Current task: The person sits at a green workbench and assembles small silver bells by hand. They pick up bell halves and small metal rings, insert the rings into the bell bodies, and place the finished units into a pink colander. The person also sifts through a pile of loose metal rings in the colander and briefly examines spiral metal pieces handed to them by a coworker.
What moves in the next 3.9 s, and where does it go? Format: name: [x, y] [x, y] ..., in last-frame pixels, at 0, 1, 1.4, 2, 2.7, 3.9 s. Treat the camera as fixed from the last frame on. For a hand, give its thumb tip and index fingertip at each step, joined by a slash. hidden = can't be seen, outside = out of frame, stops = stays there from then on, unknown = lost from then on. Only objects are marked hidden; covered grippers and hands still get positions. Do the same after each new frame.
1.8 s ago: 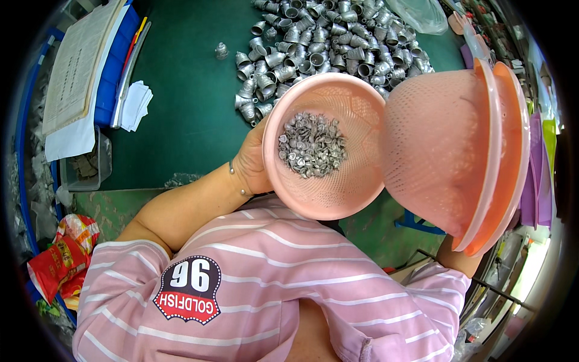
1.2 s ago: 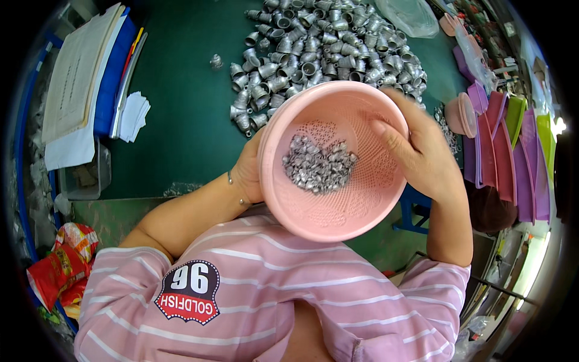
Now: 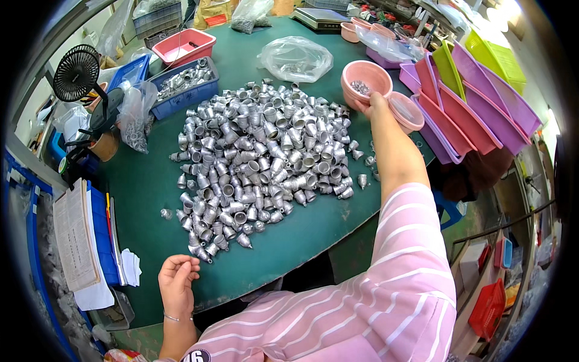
small silver bell: hidden hidden hidden [244, 236] [234, 276] [212, 274]
left hand: [187, 262]/[187, 258] [206, 255]/[208, 250] [193, 256]/[189, 247] [219, 275]/[214, 259] [232, 286]/[226, 268] [210, 277]/[206, 260]
right hand: [368, 93]/[370, 92] [366, 91]/[353, 95] [339, 118]/[335, 112] [250, 242]/[242, 230] [245, 267]/[238, 264] [239, 244]/[236, 238]

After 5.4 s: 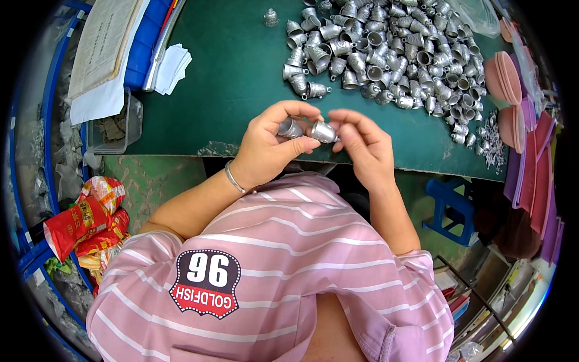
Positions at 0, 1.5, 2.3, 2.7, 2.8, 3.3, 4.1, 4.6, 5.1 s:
small silver bell: [317, 90] [323, 129] [321, 142] [256, 119] [256, 118] [275, 128] hidden hidden hidden
small silver bell: [299, 84] [299, 84] [299, 84] [304, 81] [308, 85] [315, 124] [289, 148] [286, 163] hidden
small silver bell: [356, 62] [356, 62] [356, 62] [356, 62] [356, 62] [356, 62] [356, 62] [363, 63] [340, 112]
left hand: [317, 143]/[316, 112] [291, 167]/[298, 155] [305, 152]/[304, 113] [277, 117]/[278, 102] [281, 118]/[281, 103] [307, 138]/[306, 113] [286, 137]/[302, 130] [284, 156]/[292, 152] [302, 170]/[309, 163]
right hand: [338, 132]/[333, 118] [326, 141]/[327, 115] [328, 140]/[328, 138] [306, 94]/[317, 75] [309, 98]/[319, 77] [336, 117]/[328, 109] [329, 136]/[339, 128] [362, 70]/[369, 58] [339, 124]/[360, 91]

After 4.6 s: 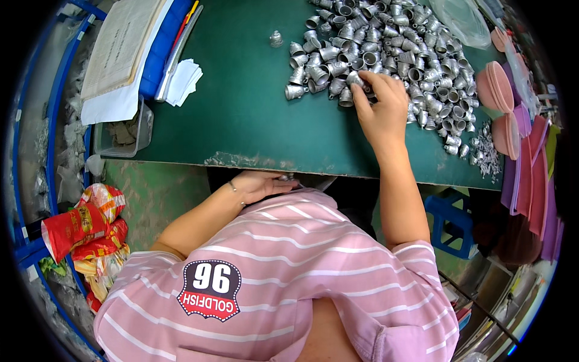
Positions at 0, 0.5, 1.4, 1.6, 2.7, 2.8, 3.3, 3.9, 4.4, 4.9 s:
small silver bell: [356, 81] [335, 126] [314, 144] [291, 128] [291, 145] [290, 146] hidden hidden hidden hidden
small silver bell: [346, 97] [346, 97] [346, 97] [346, 97] [324, 147] [323, 148] [310, 164] hidden hidden hidden
small silver bell: hidden hidden [376, 114] [376, 114] [376, 114] [376, 114] [376, 114] [369, 132] [341, 157] [336, 157]
left hand: [284, 170]/[292, 167] [301, 181]/[308, 175] [311, 154]/[307, 121] [291, 127]/[297, 109] [318, 160]/[316, 136] [318, 160]/[317, 137] [301, 151]/[320, 147] [294, 174]/[298, 172] [331, 165]/[333, 143] [328, 168]/[329, 128]
right hand: [356, 87]/[362, 76] [335, 137]/[353, 106] [328, 160]/[331, 154] [349, 116]/[349, 105] [334, 152]/[332, 138] [330, 156]/[336, 136] [363, 142]/[367, 140] [367, 140]/[373, 125] [348, 160]/[356, 145] [334, 170]/[345, 164]

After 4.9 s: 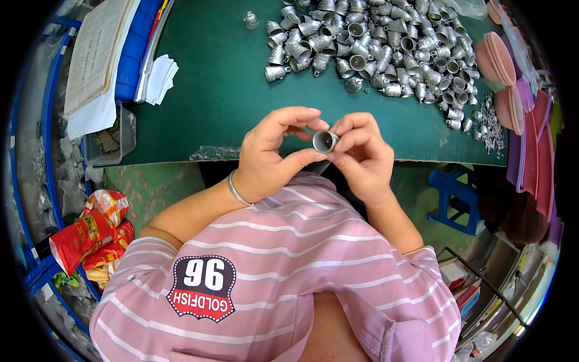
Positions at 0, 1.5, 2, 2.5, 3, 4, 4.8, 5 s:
small silver bell: [324, 141] [294, 136] hidden hidden hidden hidden hidden hidden
small silver bell: [354, 84] [329, 142] [291, 159] [280, 164] hidden hidden hidden hidden
left hand: [318, 153]/[314, 109] [321, 154]/[314, 124] [289, 150]/[304, 146] [274, 155]/[287, 155] [275, 180]/[283, 170] [304, 117]/[300, 74] [309, 96]/[323, 86] [310, 103]/[322, 89]
right hand: [326, 154]/[337, 147] [323, 151]/[331, 129] [328, 156]/[332, 141] [366, 102]/[370, 98] [443, 127]/[447, 125] [316, 102]/[321, 74] [348, 122]/[351, 105] [350, 122]/[355, 104]

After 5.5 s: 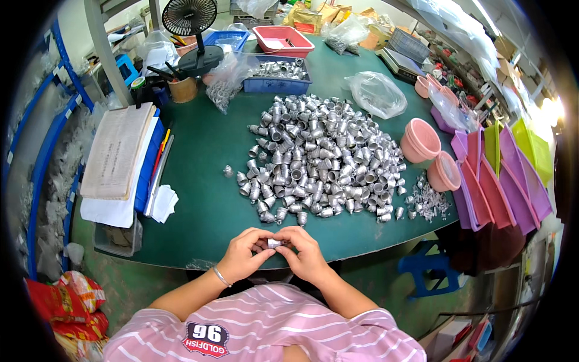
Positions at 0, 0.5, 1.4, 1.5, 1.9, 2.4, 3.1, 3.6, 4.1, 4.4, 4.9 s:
small silver bell: [274, 243] [270, 244] [282, 229] [280, 235] [282, 248] [281, 250] [254, 249] [257, 248] [257, 253] stops
small silver bell: [302, 218] [302, 218] [302, 218] [302, 218] [302, 218] [302, 218] [302, 218] [278, 244] [279, 250] [277, 248] [278, 255]
left hand: [272, 250]/[273, 236] [268, 251]/[267, 238] [277, 243]/[273, 220] [279, 244]/[275, 222] [278, 256]/[275, 230] [277, 258]/[275, 234] [257, 243]/[263, 229] [277, 255]/[276, 236] [279, 260]/[275, 247] stops
right hand: [279, 247]/[278, 235] [275, 248]/[275, 237] [289, 236]/[289, 227] [289, 241]/[288, 232] [293, 243]/[290, 239] [293, 255]/[290, 238] [305, 223]/[309, 214] [286, 245]/[291, 231] [287, 242]/[282, 245] [284, 250]/[285, 240] [282, 256]/[282, 247]

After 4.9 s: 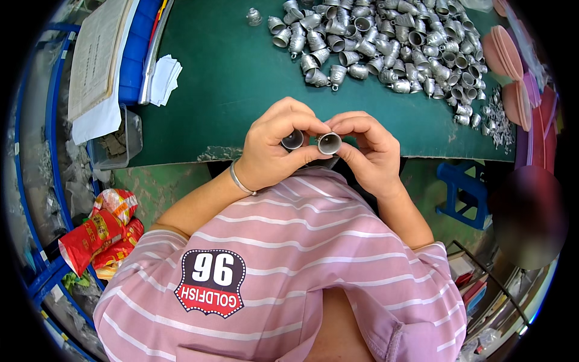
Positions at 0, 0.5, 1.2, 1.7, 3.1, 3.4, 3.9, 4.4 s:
small silver bell: [291, 139] hidden hidden hidden [303, 128] [300, 140] [275, 162] hidden
small silver bell: [329, 143] [280, 130] hidden hidden hidden hidden hidden hidden
small silver bell: [337, 75] [337, 75] [356, 100] [356, 102] [336, 129] [330, 140] [292, 160] hidden
small silver bell: [358, 71] [358, 71] [358, 71] [358, 71] [358, 71] [358, 71] [356, 72] [339, 117]
left hand: [326, 151]/[325, 128] [289, 108]/[297, 108] [380, 274]/[391, 257] [342, 295]/[359, 282] [329, 142]/[324, 113] [326, 151]/[325, 120] [286, 147]/[292, 148] [284, 185]/[290, 175]
right hand: [333, 144]/[335, 130] [330, 90]/[342, 70] [359, 109]/[359, 88] [353, 115]/[359, 93] [346, 138]/[349, 122] [339, 143]/[342, 136] [361, 82]/[359, 73] [342, 124]/[343, 101]

